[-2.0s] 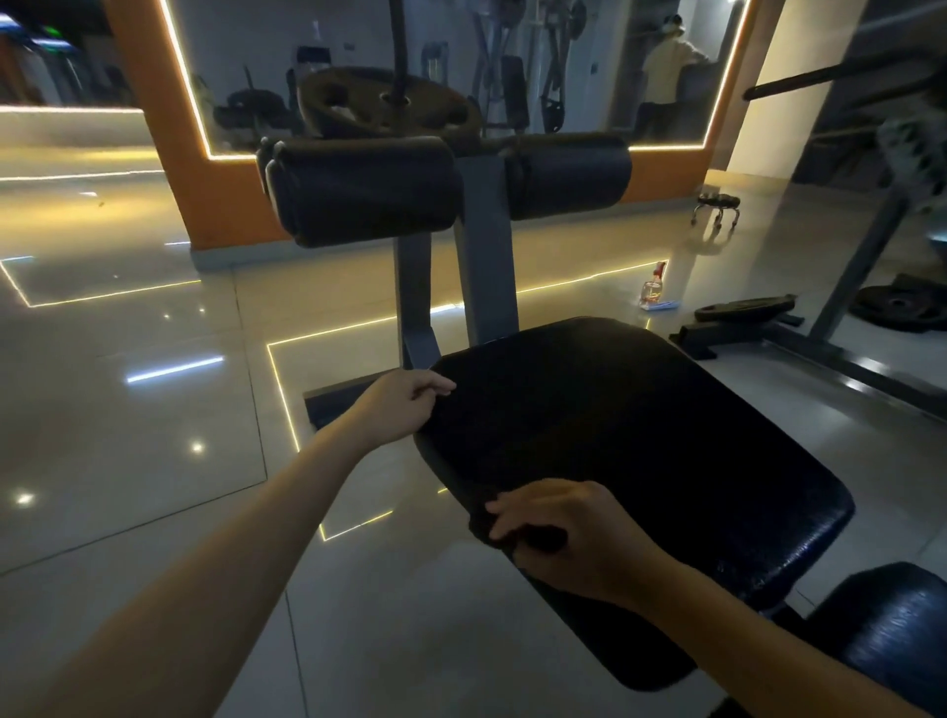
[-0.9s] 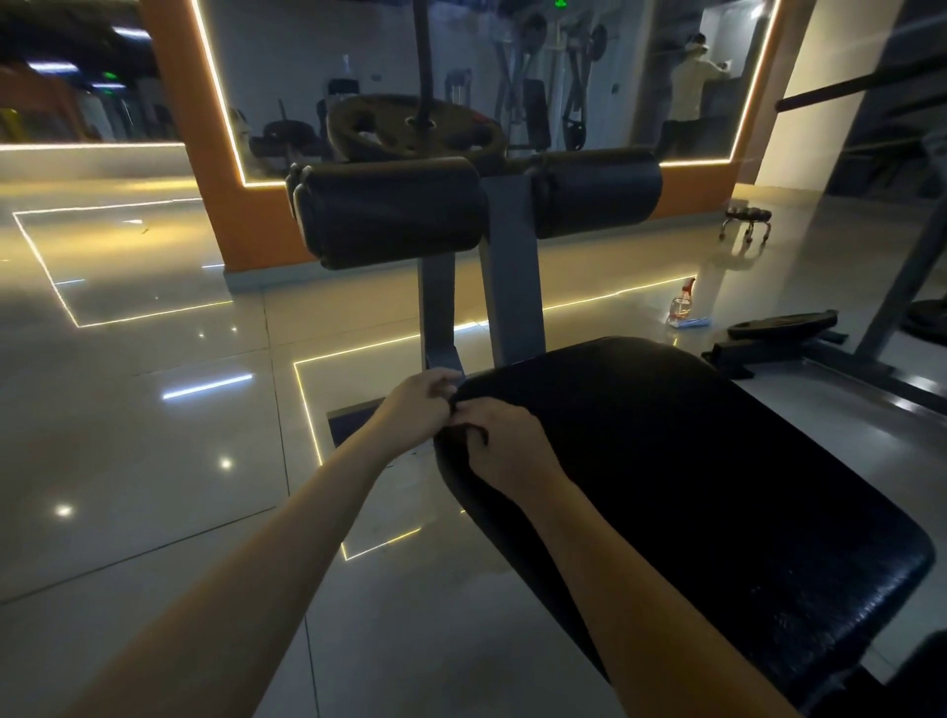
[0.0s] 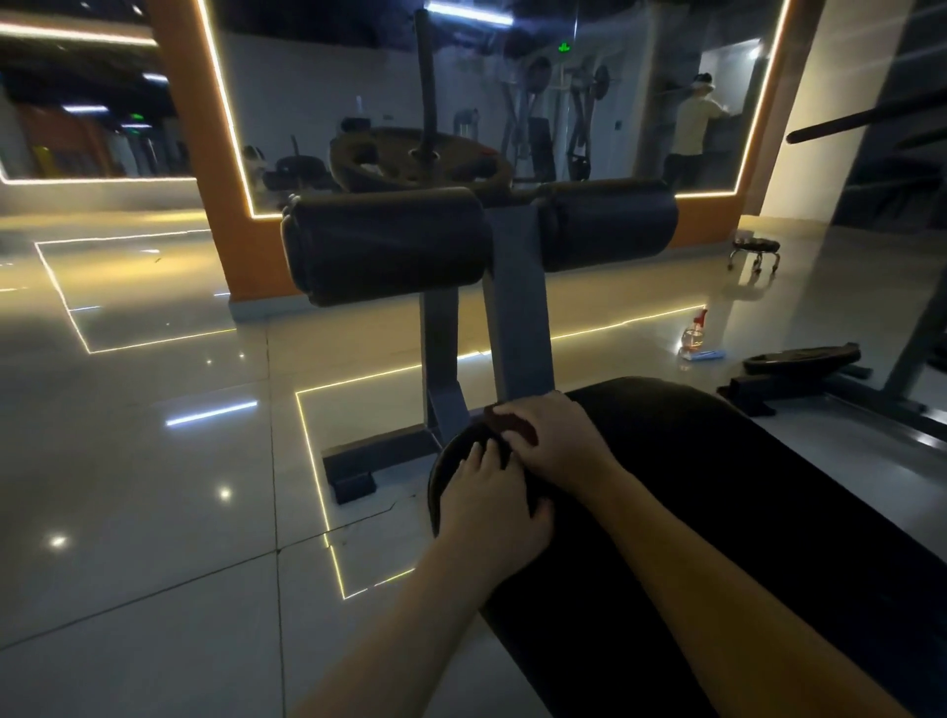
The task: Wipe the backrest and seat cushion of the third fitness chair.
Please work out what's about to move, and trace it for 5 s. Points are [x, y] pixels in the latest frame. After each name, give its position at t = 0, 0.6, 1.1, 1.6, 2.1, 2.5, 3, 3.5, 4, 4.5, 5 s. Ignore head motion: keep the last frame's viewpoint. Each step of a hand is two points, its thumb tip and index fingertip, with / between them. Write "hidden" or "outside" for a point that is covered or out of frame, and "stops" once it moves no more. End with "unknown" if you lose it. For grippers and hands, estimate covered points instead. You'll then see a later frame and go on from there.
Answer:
dark brown cleaning cloth: [509, 428] [534, 398] [557, 388] [568, 386] [548, 386] [489, 405] [515, 402] [559, 394] [513, 399] [524, 397] [508, 397]
left hand: [548, 492]/[520, 433] [561, 495]/[524, 436] [566, 480]/[538, 428] [569, 476]/[542, 424] [569, 475]/[541, 424] [565, 470]/[560, 455] [562, 471]/[569, 444] [569, 469]/[576, 438] [563, 464]/[539, 408] [562, 466]/[534, 414] [562, 467]/[530, 416]
right hand: [504, 425]/[498, 398] [531, 403]/[527, 397] [536, 390]/[552, 382] [561, 386]/[567, 375] [537, 389]/[544, 377] [476, 409]/[478, 400] [506, 400]/[507, 389] [545, 399]/[547, 393] [499, 403]/[496, 395] [512, 403]/[508, 393] [494, 401]/[492, 392]

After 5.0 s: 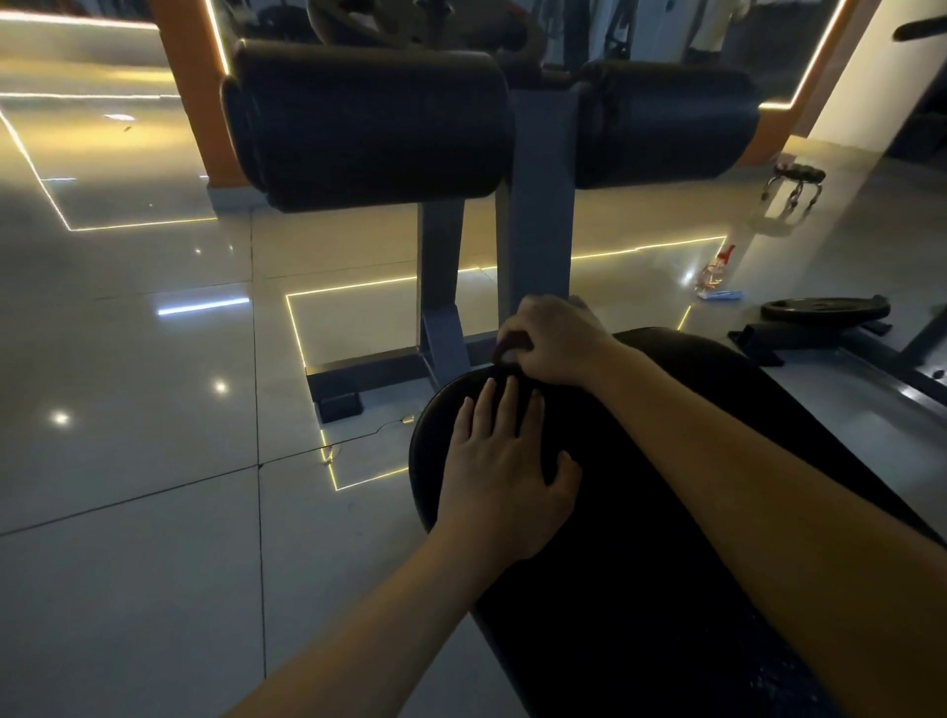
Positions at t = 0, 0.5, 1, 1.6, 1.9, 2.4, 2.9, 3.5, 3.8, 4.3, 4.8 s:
dark brown cleaning cloth: [513, 345] [519, 342] [567, 337] [621, 334] [560, 347] [684, 334] [604, 401] [542, 345] [585, 330] [576, 330] [585, 331]
left hand: [571, 445]/[539, 376] [571, 445]/[540, 375] [574, 449]/[543, 376] [570, 447]/[541, 376] [581, 448]/[548, 374] [579, 451]/[548, 374] [558, 437]/[540, 382] [549, 432]/[522, 374] [520, 418]/[488, 345] [525, 421]/[521, 393] [534, 426]/[530, 408]
right hand: [497, 350]/[495, 337] [508, 347]/[500, 337] [546, 344]/[540, 328] [617, 335]/[611, 317] [555, 339]/[554, 326] [680, 334]/[688, 324] [596, 402]/[594, 377] [530, 349]/[532, 344] [574, 331]/[589, 325] [564, 333]/[573, 320] [577, 328]/[587, 321]

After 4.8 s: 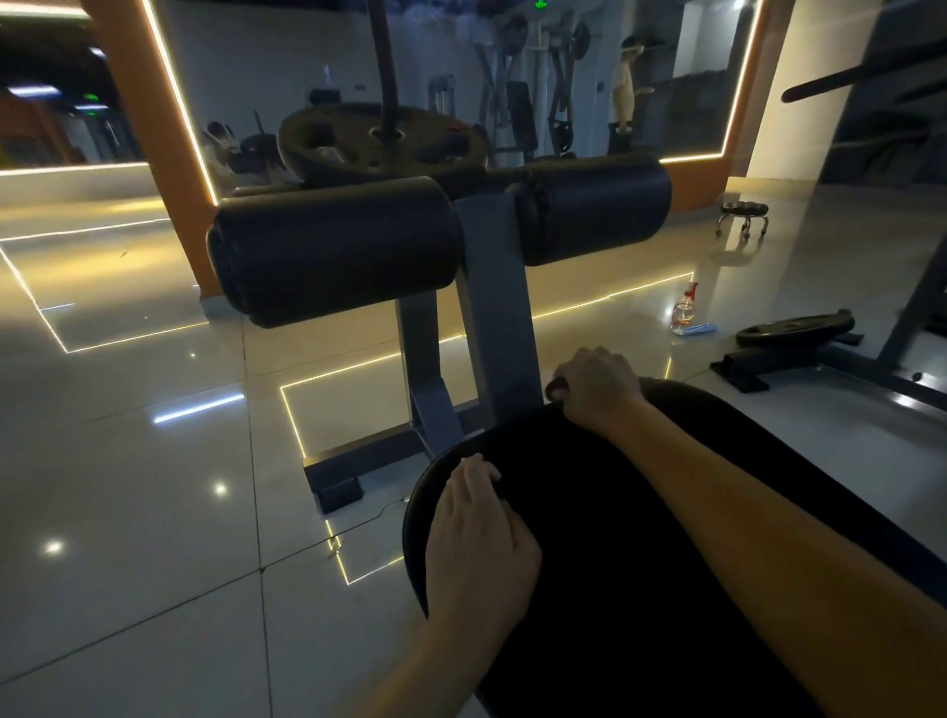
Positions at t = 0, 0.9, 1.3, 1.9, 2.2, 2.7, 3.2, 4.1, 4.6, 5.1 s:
dark brown cleaning cloth: [558, 388] [522, 413] [511, 438] [570, 492] [613, 472] [564, 545] [582, 436] [545, 394] [548, 390] [525, 401]
left hand: [515, 489]/[510, 473] [515, 498]/[508, 482] [507, 504]/[506, 482] [503, 505]/[494, 460] [504, 507]/[498, 462] [508, 503]/[499, 461] [501, 546]/[513, 485] [500, 510]/[511, 436] [494, 502]/[509, 432] [492, 503]/[510, 435]
right hand: [550, 387]/[559, 378] [514, 410]/[514, 401] [502, 429]/[500, 415] [557, 491]/[553, 467] [604, 472]/[601, 451] [552, 546]/[544, 509] [573, 431]/[583, 416] [527, 406]/[529, 391] [532, 400]/[530, 387] [513, 408]/[513, 397]

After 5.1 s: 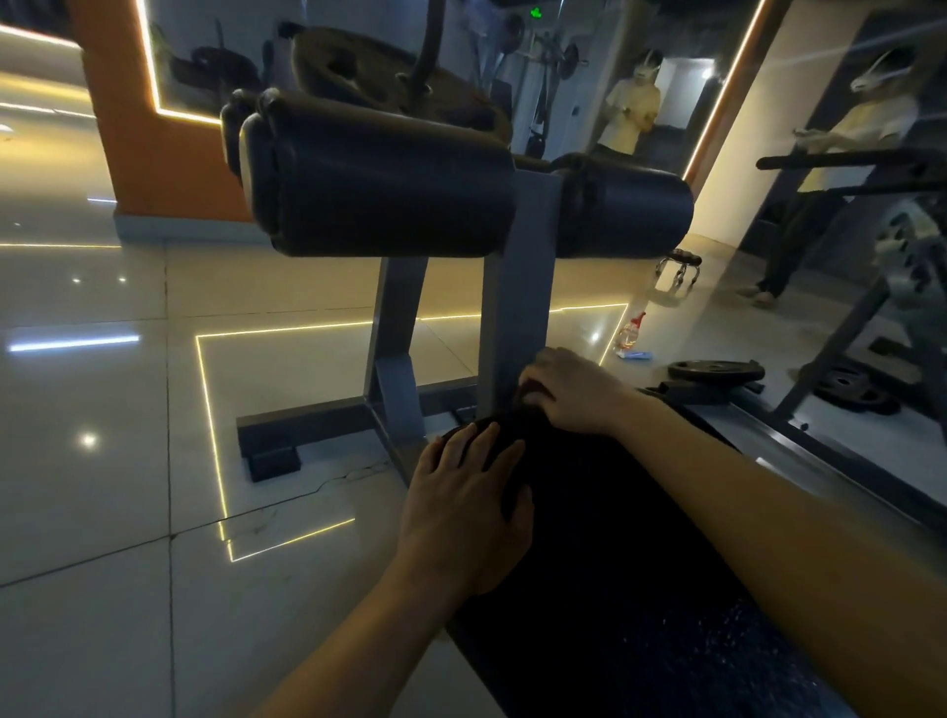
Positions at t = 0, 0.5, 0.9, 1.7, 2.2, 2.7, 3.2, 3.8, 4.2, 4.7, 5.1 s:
dark brown cleaning cloth: [533, 392] [548, 389] [513, 400] [613, 419] [561, 391] [561, 399] [529, 413] [529, 433] [528, 418] [629, 515] [532, 446]
left hand: [532, 489]/[534, 423] [534, 489]/[530, 429] [533, 483]/[527, 436] [532, 486]/[529, 427] [532, 484]/[526, 429] [531, 481]/[525, 430] [527, 480]/[522, 433] [531, 482]/[524, 436] [519, 473]/[506, 436] [484, 460]/[494, 427] [479, 465]/[485, 416]
right hand: [521, 397]/[518, 386] [534, 391]/[530, 380] [500, 400]/[495, 391] [605, 381]/[581, 381] [544, 391]/[545, 385] [549, 397]/[543, 382] [522, 407]/[517, 392] [519, 421]/[506, 410] [523, 408]/[516, 397] [528, 536]/[502, 496] [531, 438]/[514, 417]

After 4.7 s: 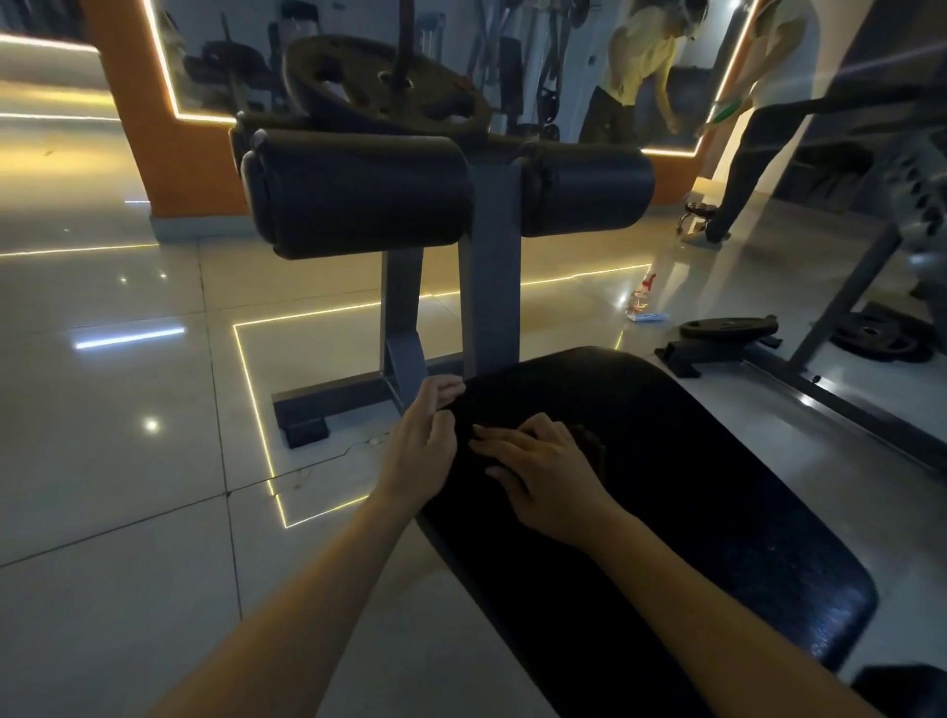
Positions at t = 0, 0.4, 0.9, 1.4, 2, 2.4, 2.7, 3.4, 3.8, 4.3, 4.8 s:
dark brown cleaning cloth: [570, 449] [503, 400] [499, 384] [476, 393] [449, 419] [484, 472] [614, 490] outside [704, 572] outside outside
left hand: [449, 410]/[463, 385] [450, 416]/[456, 377] [486, 482]/[482, 436] [493, 504]/[489, 435] [516, 570]/[519, 520] [516, 568]/[527, 547] [506, 567]/[534, 512] [560, 591]/[586, 555] [548, 578]/[579, 539] [553, 584]/[582, 540] [550, 587]/[548, 536]
right hand: [488, 467]/[470, 439] [500, 394]/[487, 377] [498, 381]/[495, 363] [470, 390]/[463, 371] [443, 416]/[435, 398] [482, 467]/[473, 434] [616, 491]/[611, 457] outside/[622, 707] [688, 571]/[671, 539] outside outside

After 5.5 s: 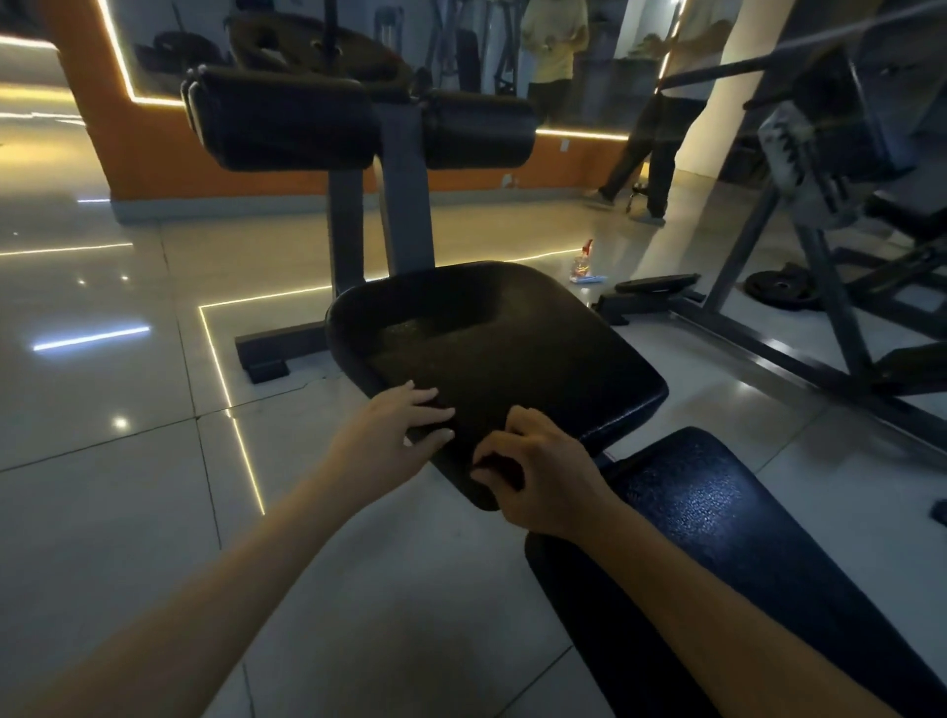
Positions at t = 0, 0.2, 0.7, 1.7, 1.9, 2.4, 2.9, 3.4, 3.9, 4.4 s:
dark brown cleaning cloth: [502, 472] [503, 473] [656, 405] [544, 489] [562, 468] [650, 376] [727, 459] [703, 465] [672, 465] [667, 447]
left hand: [446, 426]/[457, 398] [457, 439]/[460, 406] [523, 451]/[536, 425] [532, 426]/[559, 391] [532, 428]/[562, 389] [532, 434]/[567, 393] [592, 498]/[594, 457] [567, 533]/[582, 498] [559, 536]/[575, 496] [559, 536]/[578, 501]
right hand: [478, 471]/[478, 454] [484, 472]/[491, 456] [642, 401]/[640, 394] [528, 491]/[528, 478] [551, 466]/[547, 446] [639, 370]/[642, 363] [699, 431]/[698, 418] [671, 435]/[669, 431] [644, 438]/[643, 434] [647, 436]/[648, 432]

